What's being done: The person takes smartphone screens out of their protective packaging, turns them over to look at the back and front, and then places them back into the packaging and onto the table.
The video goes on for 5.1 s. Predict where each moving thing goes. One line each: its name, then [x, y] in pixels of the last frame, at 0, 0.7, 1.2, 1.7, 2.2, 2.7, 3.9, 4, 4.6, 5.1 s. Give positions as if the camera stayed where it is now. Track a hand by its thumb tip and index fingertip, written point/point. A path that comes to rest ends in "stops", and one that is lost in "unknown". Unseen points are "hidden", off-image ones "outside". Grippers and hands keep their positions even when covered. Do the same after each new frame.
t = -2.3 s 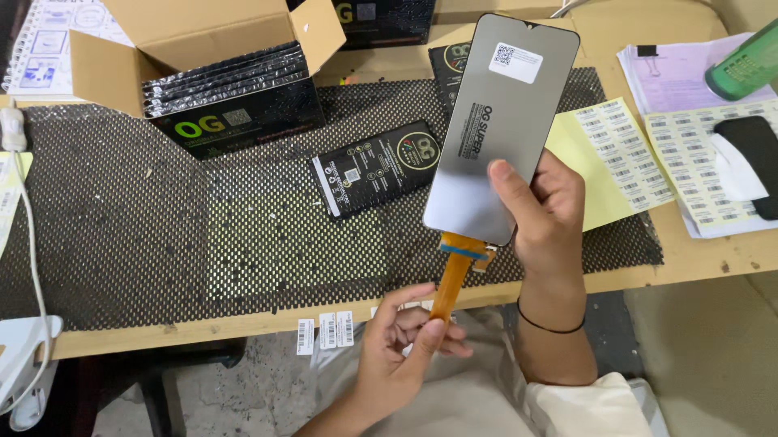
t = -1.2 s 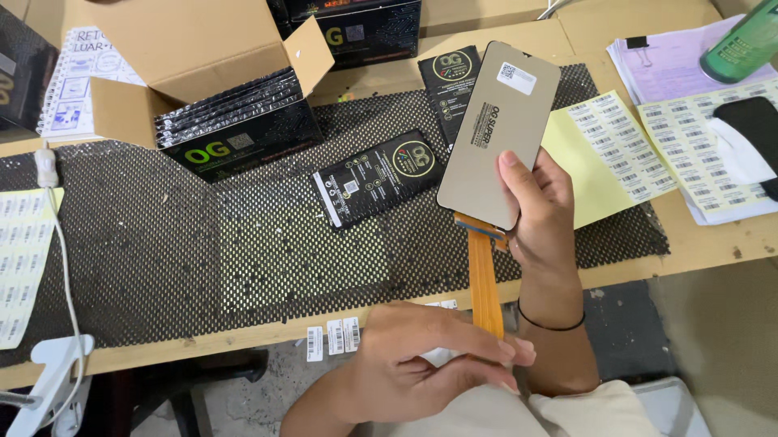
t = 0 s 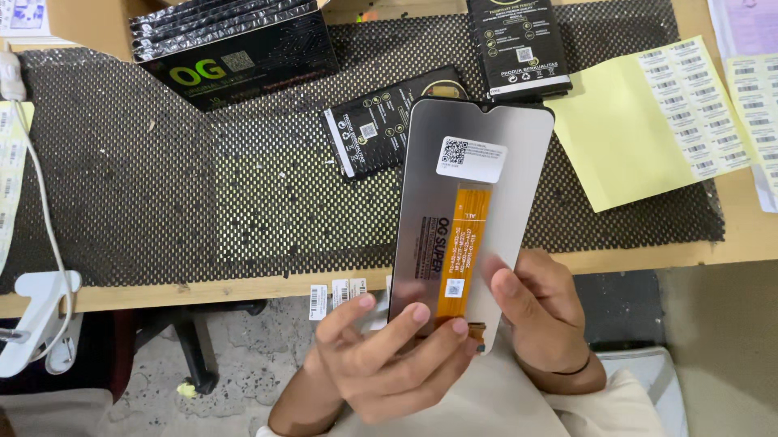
smartphone screen with orange flex cable: [468, 218] [431, 221] [423, 200] [470, 205] [449, 172] [437, 217] [424, 220] [449, 242] [468, 259] [461, 225]
left hand: [455, 348]/[473, 356] [459, 302]/[464, 283] [354, 245]/[356, 237] [446, 264]/[439, 250] [431, 278]/[380, 198] [409, 294]/[379, 226] [411, 289]/[390, 215] [418, 297]/[416, 226] [396, 257]/[424, 236] [393, 247]/[415, 212]
right hand: [503, 275]/[518, 307] [467, 229]/[477, 270] [521, 181]/[525, 155] [465, 233]/[474, 243] [631, 240]/[623, 234] [595, 302]/[594, 300] [574, 226]/[570, 229] [577, 224]/[575, 224] [573, 194]/[567, 198] [598, 213]/[594, 216]

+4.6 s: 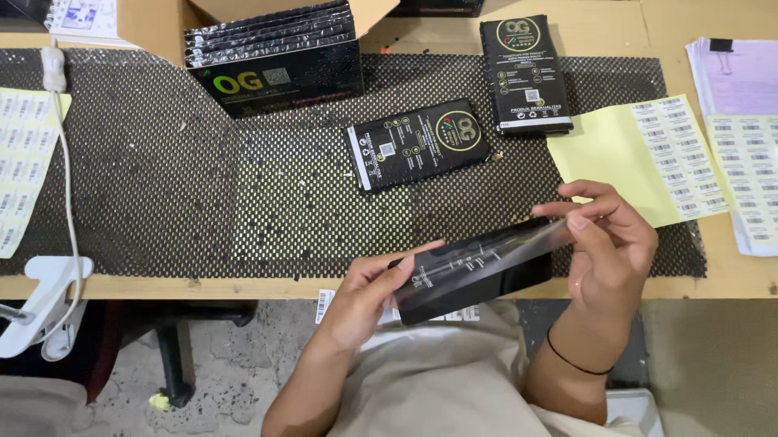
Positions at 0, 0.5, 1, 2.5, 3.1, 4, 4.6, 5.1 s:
smartphone screen with orange flex cable: [477, 272] [474, 239] [466, 211] [482, 274] [508, 308] [431, 245] [470, 248] [488, 265]
small white barcode sticker: hidden hidden hidden hidden hidden [561, 297] [470, 241] [484, 244]
left hand: [410, 264]/[437, 248] [409, 253]/[430, 224] [398, 247]/[423, 276] [384, 251]/[424, 245] [472, 332]/[495, 302] [435, 285]/[426, 253] [461, 291]/[455, 257] [475, 307]/[467, 270]
right hand: [576, 219]/[570, 222] [599, 237]/[596, 239] [511, 235]/[512, 223] [582, 292]/[622, 252] [513, 264]/[532, 264] [535, 286]/[548, 308] [461, 245]/[530, 183] [485, 256]/[509, 200]

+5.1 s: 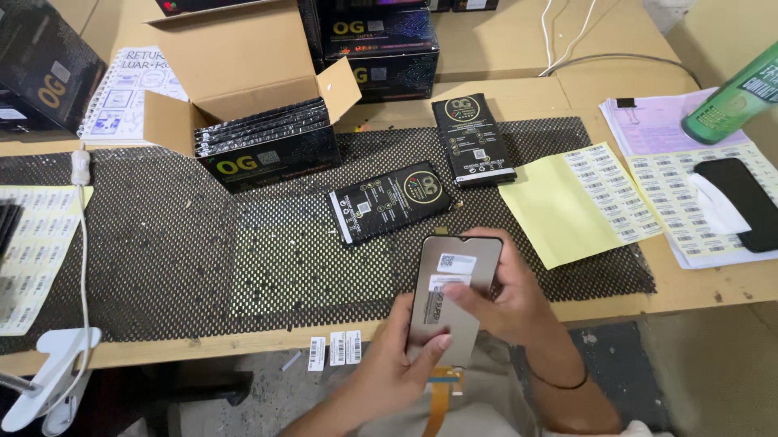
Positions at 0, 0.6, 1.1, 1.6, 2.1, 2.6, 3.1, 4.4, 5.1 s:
smartphone screen with orange flex cable: [452, 300] [493, 143] [540, 104] [523, 109] [522, 109] [517, 111] [461, 137] hidden hidden
black OG screen sleeve: [391, 202] [402, 200] [414, 198] [409, 191] [411, 188] [409, 187] [398, 179] [252, 123] hidden
black OG screen sleeve: [473, 140] [473, 140] [473, 140] [473, 140] [473, 140] [473, 140] [473, 140] [481, 131] [433, 172]
small white barcode sticker: [447, 282] [496, 121] [564, 80] [548, 87] [549, 89] [547, 93] hidden hidden hidden
left hand: [445, 338]/[437, 306] [428, 230]/[400, 169] [439, 237]/[413, 158] [440, 225]/[408, 152] [439, 222]/[402, 148] [436, 213]/[394, 147] [432, 207]/[388, 142] [347, 138]/[336, 135] [450, 234]/[409, 126]
right hand: [448, 291]/[463, 242] [512, 120]/[532, 78] [577, 92]/[613, 66] [563, 100]/[603, 74] [562, 106]/[604, 81] [558, 109]/[597, 84] [500, 143]/[502, 117] [499, 141]/[514, 135] [439, 245]/[424, 203]

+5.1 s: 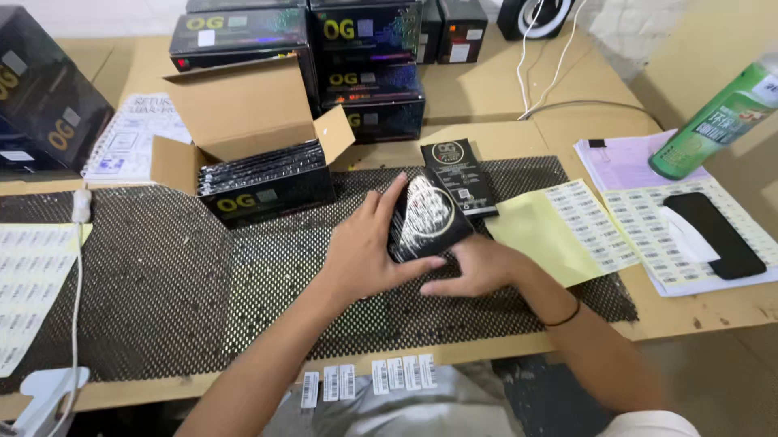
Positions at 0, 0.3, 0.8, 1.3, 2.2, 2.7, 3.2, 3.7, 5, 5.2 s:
black OG screen sleeve: [419, 221] [399, 240] [409, 245] [393, 253] [344, 253] stops
smartphone screen with orange flex cable: hidden hidden [461, 211] [507, 196] [425, 276] [414, 275] [402, 275] [398, 274] [436, 176] [429, 186]
left hand: [439, 277]/[397, 178] [416, 267]/[413, 204] [425, 271]/[430, 212] [411, 304]/[404, 227] [438, 388]/[434, 383] [401, 382]/[416, 418] [407, 377]/[431, 393] [428, 378]/[434, 383] [458, 369]/[455, 356] [452, 365]/[450, 357]
right hand: [428, 287]/[414, 246] [455, 228]/[443, 226] [456, 235]/[463, 231] [539, 156]/[544, 156] [422, 315]/[426, 303] [414, 309]/[416, 287] [407, 312]/[408, 296] [400, 307]/[402, 298] [437, 190]/[432, 171] [429, 203]/[426, 181]

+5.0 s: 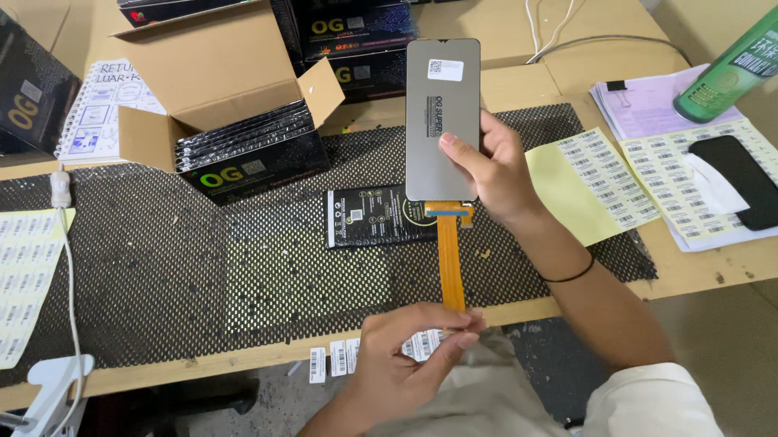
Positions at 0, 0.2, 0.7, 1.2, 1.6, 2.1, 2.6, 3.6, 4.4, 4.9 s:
smartphone screen with orange flex cable: [442, 121] [434, 134] [404, 186] [422, 223] [414, 263] [416, 263] [414, 247] [416, 235] [419, 274] [393, 253]
left hand: [474, 337]/[470, 324] [468, 335]/[466, 326] [433, 282]/[444, 288] [459, 321]/[463, 319] [464, 308]/[462, 309] [428, 311]/[446, 291] [363, 296]/[360, 279] [425, 320]/[381, 270] [416, 348]/[382, 295] [401, 330]/[358, 282]
right hand: [444, 139]/[436, 116] [435, 154]/[431, 129] [434, 197]/[419, 208] [462, 247]/[424, 239] [435, 259]/[440, 289] [444, 250]/[455, 289] [484, 220]/[492, 184] [559, 268]/[556, 261] [551, 295]/[549, 291] [514, 267]/[509, 263]

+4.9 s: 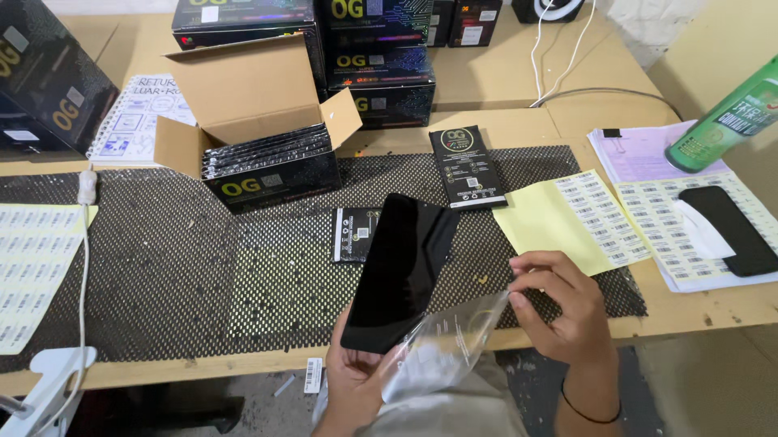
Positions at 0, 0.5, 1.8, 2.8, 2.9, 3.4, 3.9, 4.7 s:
smartphone screen with orange flex cable: [400, 274] [393, 272] [439, 329] [432, 281] [432, 287] [443, 302] [451, 311] [431, 337]
left hand: [402, 351]/[363, 301] [386, 346]/[356, 298] [365, 322]/[395, 302] [381, 338]/[395, 304] [381, 341]/[397, 306] [383, 349]/[405, 320] [426, 349]/[430, 339] [408, 336]/[400, 367]
right hand: [516, 295]/[511, 291] [519, 285]/[509, 287] [533, 296]/[533, 294] [406, 356]/[401, 361] [416, 342]/[406, 338] [502, 268]/[493, 246] [463, 306]/[454, 298] [445, 334]/[450, 347]

